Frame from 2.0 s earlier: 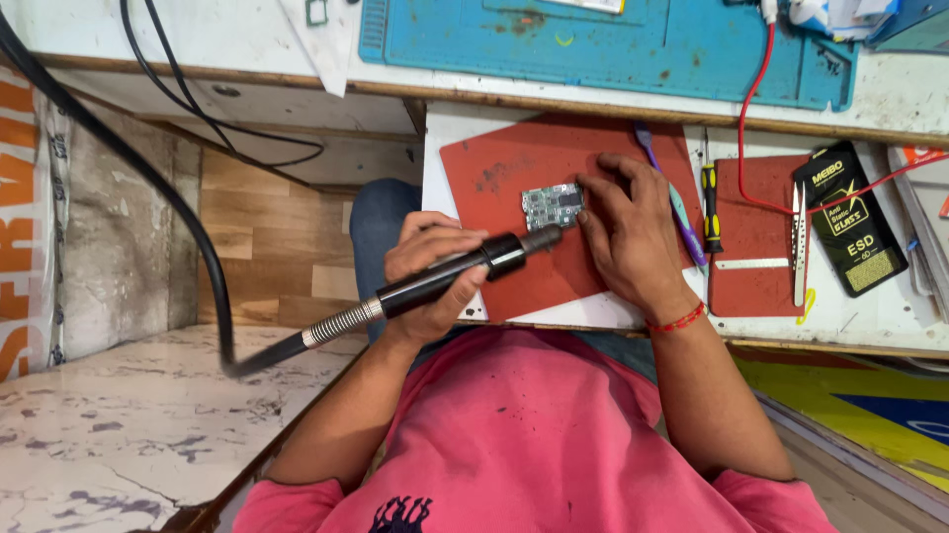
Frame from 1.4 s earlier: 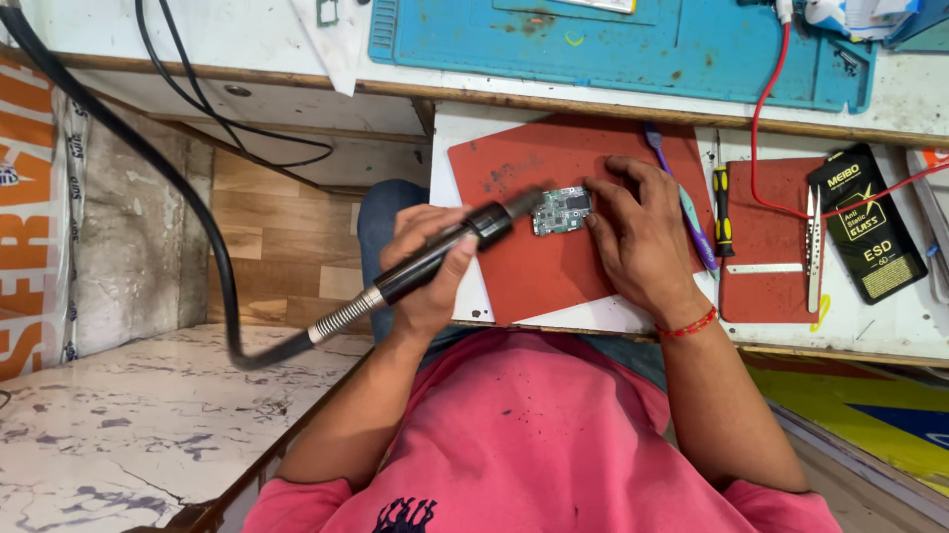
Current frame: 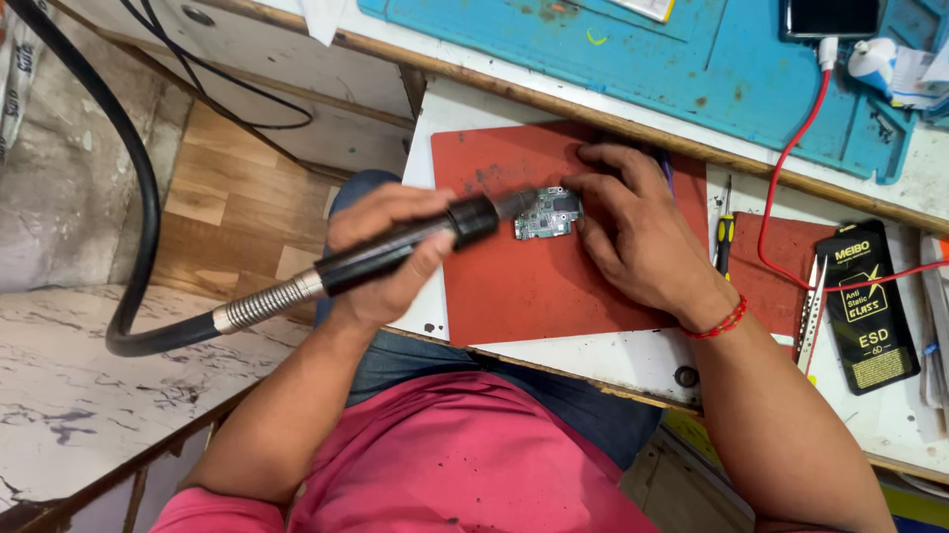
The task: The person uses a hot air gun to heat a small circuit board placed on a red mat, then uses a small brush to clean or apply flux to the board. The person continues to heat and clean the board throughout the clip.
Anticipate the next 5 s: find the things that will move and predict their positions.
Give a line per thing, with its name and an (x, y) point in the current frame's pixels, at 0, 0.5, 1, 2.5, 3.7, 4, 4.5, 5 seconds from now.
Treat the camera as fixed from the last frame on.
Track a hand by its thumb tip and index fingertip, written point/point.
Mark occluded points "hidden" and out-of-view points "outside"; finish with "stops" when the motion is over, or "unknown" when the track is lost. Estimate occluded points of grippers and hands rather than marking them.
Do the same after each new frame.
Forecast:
black hot air gun: (393, 252) (390, 248) (409, 262) (402, 255) (408, 278) (388, 255) (399, 268) (391, 265)
left hand: (449, 231)/(442, 200) (450, 240)/(441, 201) (468, 264)/(462, 225) (457, 256)/(457, 219) (465, 279)/(459, 240) (448, 241)/(439, 208) (457, 263)/(453, 229) (451, 258)/(445, 225)

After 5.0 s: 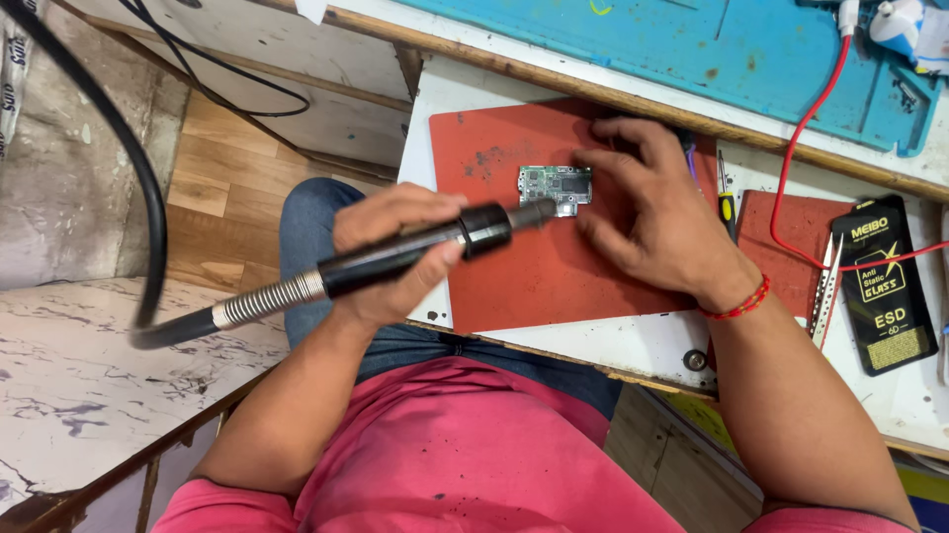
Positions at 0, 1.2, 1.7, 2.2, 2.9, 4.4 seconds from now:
black hot air gun: (397, 256) (407, 242) (394, 234) (410, 256) (416, 267) (380, 229)
left hand: (460, 248)/(453, 214) (464, 234)/(454, 197) (458, 221)/(450, 190) (475, 254)/(467, 216) (478, 267)/(473, 233) (439, 208)/(430, 182)
right hand: (585, 222)/(577, 155) (604, 203)/(588, 165) (594, 214)/(583, 168) (599, 211)/(590, 168) (603, 206)/(596, 163) (600, 204)/(594, 157)

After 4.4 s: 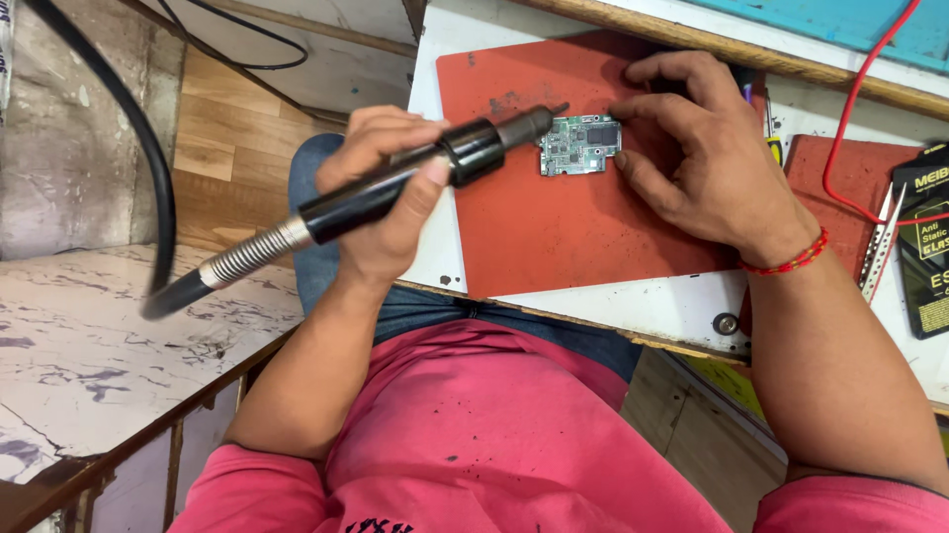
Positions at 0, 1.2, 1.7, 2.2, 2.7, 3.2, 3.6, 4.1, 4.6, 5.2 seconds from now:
black hot air gun: (383, 188) (390, 238) (403, 249) (413, 252) (417, 256) (412, 252) (409, 244) (409, 252) (410, 252) (398, 226)
small green circuit board: (578, 145) (580, 149) (577, 150) (569, 161) (562, 166) (557, 166) (558, 165) (561, 162) (560, 163) (558, 174)
left hand: (445, 164)/(435, 135) (459, 226)/(444, 185) (467, 242)/(455, 201) (482, 249)/(466, 202) (480, 241)/(466, 201) (472, 240)/(458, 198) (478, 235)/(463, 194) (475, 246)/(461, 202) (472, 242)/(461, 203) (468, 218)/(454, 180)
right hand: (619, 158)/(613, 106) (615, 180)/(604, 118) (619, 171)/(607, 116) (611, 173)/(602, 124) (608, 182)/(596, 129) (607, 181)/(594, 130) (608, 182)/(595, 132) (608, 174)/(599, 127) (608, 171)/(597, 126) (606, 185)/(593, 137)

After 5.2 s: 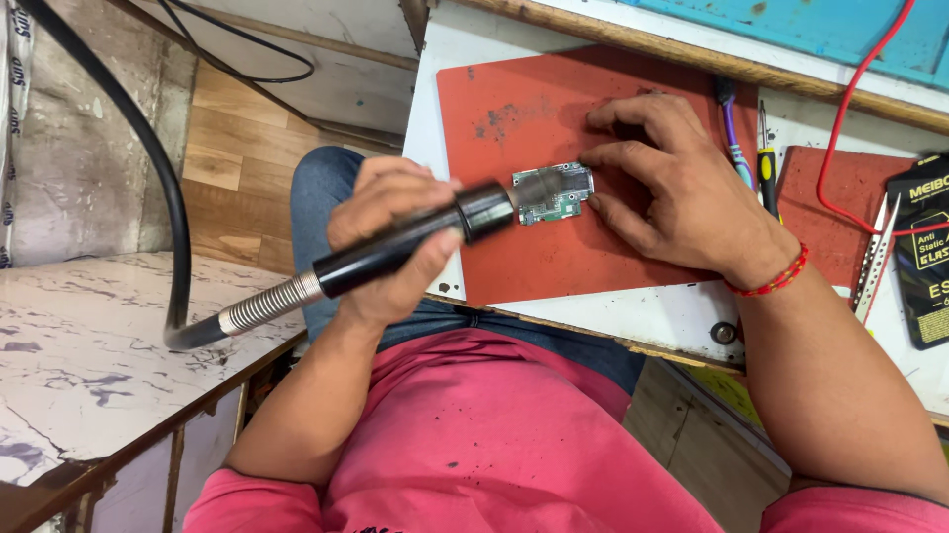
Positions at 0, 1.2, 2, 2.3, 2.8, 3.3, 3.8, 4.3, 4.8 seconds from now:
black hot air gun: (396, 246) (400, 256) (405, 265) (388, 251) (381, 238) (381, 242) (398, 256) (405, 269) (405, 268)
left hand: (464, 237)/(450, 200) (467, 258)/(454, 213) (468, 255)/(458, 216) (448, 233)/(435, 202) (441, 219)/(429, 188) (444, 228)/(431, 197) (463, 254)/(445, 207) (468, 271)/(458, 225) (470, 267)/(460, 225)

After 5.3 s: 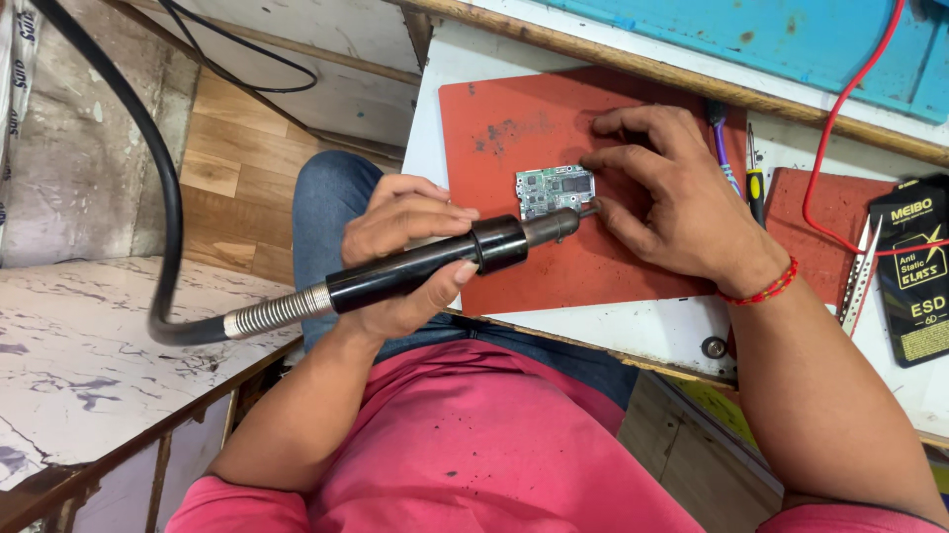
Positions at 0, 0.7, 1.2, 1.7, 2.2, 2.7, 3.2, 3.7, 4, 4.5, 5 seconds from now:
black hot air gun: (411, 268) (411, 270) (409, 272) (392, 263) (396, 256) (384, 251) (388, 252) (390, 247) (399, 266) (403, 272) (394, 270)
small green circuit board: (555, 191) (553, 188) (555, 190) (559, 184) (565, 177) (567, 176) (564, 180) (558, 197) (555, 197) (554, 193) (563, 174)
left hand: (474, 267)/(464, 226) (471, 264)/(464, 226) (470, 269)/(463, 230) (453, 248)/(440, 214) (458, 246)/(442, 211) (443, 226)/(426, 201) (446, 232)/(427, 204) (450, 225)/(431, 196) (466, 265)/(453, 224) (465, 264)/(451, 227) (457, 256)/(440, 224)
right hand: (605, 203)/(590, 161) (602, 201)/(587, 156) (603, 201)/(590, 158) (604, 195)/(593, 153) (589, 211)/(584, 153) (597, 205)/(588, 147) (609, 199)/(591, 142) (598, 206)/(587, 158) (600, 208)/(583, 160) (600, 206)/(585, 158) (606, 190)/(601, 145)

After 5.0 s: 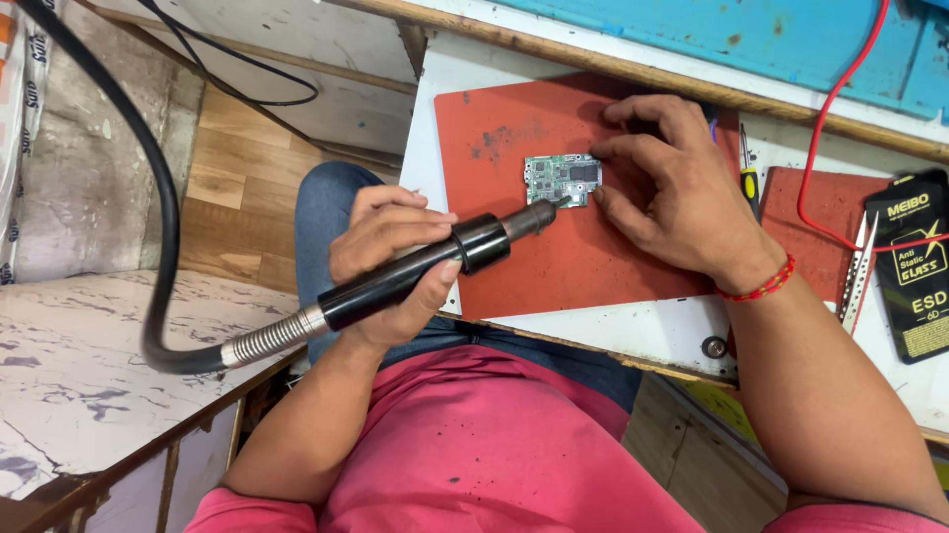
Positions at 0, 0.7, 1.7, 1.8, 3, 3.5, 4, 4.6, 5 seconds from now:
black hot air gun: (397, 277) (407, 278) (405, 279) (388, 249) (385, 253) (376, 254) (379, 265) (370, 254) (392, 282)
left hand: (459, 261)/(442, 231) (471, 273)/(458, 234) (464, 266)/(454, 234) (447, 230)/(431, 203) (447, 236)/(430, 208) (436, 236)/(418, 209) (442, 251)/(426, 218) (423, 223)/(408, 202) (453, 276)/(440, 245)
right hand: (606, 194)/(600, 150) (602, 203)/(588, 159) (594, 208)/(581, 161) (595, 204)/(584, 162) (597, 203)/(587, 159) (601, 189)/(598, 149) stops

